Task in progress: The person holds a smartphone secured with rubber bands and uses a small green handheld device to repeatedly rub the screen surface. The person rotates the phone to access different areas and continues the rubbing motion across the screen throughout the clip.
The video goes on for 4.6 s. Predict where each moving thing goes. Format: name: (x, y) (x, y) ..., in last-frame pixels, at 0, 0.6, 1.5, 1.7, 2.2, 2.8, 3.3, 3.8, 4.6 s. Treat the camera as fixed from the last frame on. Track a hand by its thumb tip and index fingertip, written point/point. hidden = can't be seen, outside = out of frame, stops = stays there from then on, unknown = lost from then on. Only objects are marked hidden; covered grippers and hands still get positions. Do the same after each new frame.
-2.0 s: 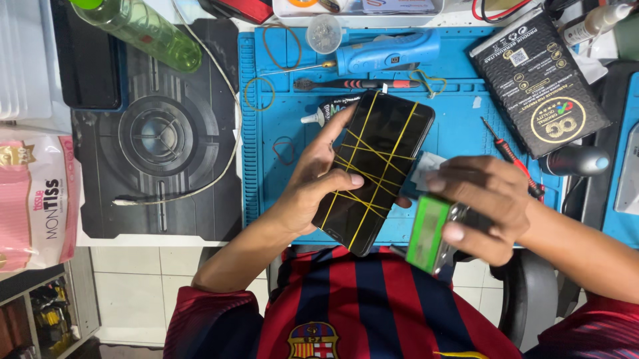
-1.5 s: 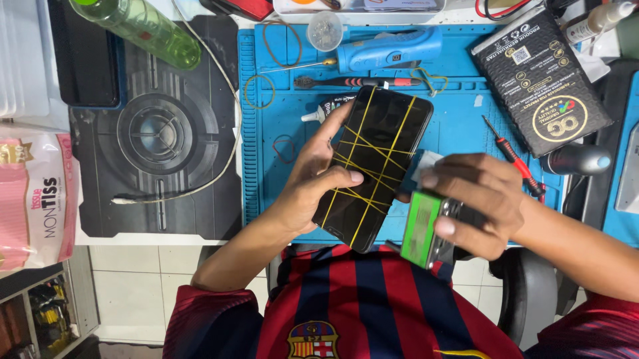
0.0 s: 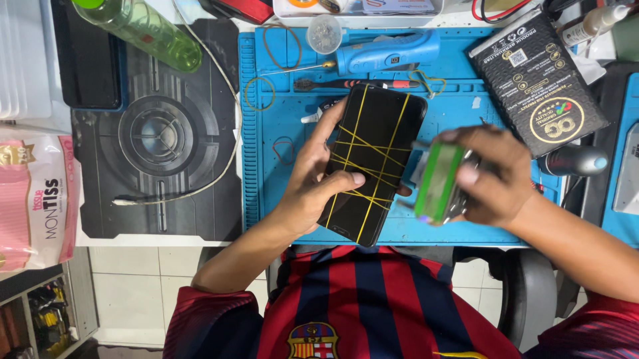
black smartphone wrapped in yellow rubber bands: (372, 165) (373, 166) (375, 165) (376, 165) (375, 164) (377, 166) (374, 165) (384, 153) (384, 151)
small green handheld device: (444, 183) (448, 190) (466, 154) (451, 177) (431, 235) (429, 222) (453, 182) (484, 167) (478, 172)
left hand: (360, 182)/(356, 99) (359, 183)/(352, 100) (361, 184)/(355, 101) (363, 183)/(354, 99) (362, 183)/(351, 101) (364, 185)/(357, 99) (365, 182)/(354, 96) (368, 181)/(366, 89) (343, 163)/(366, 93)
right hand: (429, 205)/(453, 182) (459, 174)/(437, 149) (431, 186)/(481, 144) (426, 208)/(466, 168) (431, 223)/(440, 222) (432, 211)/(432, 210) (429, 221)/(470, 170) (449, 211)/(511, 150) (446, 214)/(504, 154)

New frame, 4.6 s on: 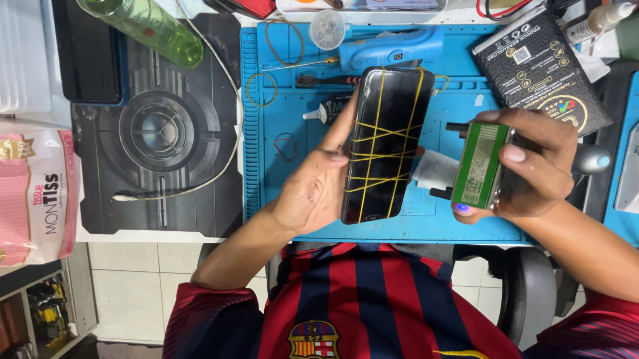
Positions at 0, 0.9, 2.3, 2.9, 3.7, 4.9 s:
small green handheld device: (482, 167) (474, 195) (467, 175) (478, 170) (454, 214) (439, 219)
left hand: (346, 158)/(369, 87) (348, 142)/(375, 86) (375, 176)/(371, 97) stops
right hand: (449, 209)/(509, 148) (445, 218)/(496, 177) (461, 187)/(477, 161) (455, 179)/(493, 166) (463, 210)/(468, 176) (450, 217)/(451, 214)

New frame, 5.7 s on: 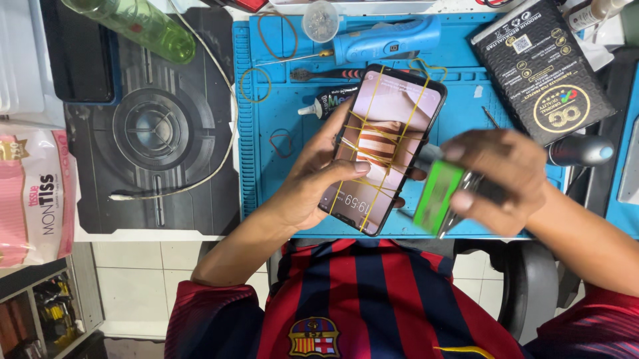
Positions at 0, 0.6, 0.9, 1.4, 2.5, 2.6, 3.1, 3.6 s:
small green handheld device: (445, 198) (466, 183) (463, 185) (464, 181) (492, 164) (492, 164) (485, 174) (469, 180)
right hand: (453, 194)/(453, 189) (459, 193)/(478, 168) (450, 206)/(482, 173) (452, 207)/(483, 154) (461, 208)/(523, 149) (458, 208)/(517, 147) (450, 210)/(511, 156) (465, 188)/(480, 146)

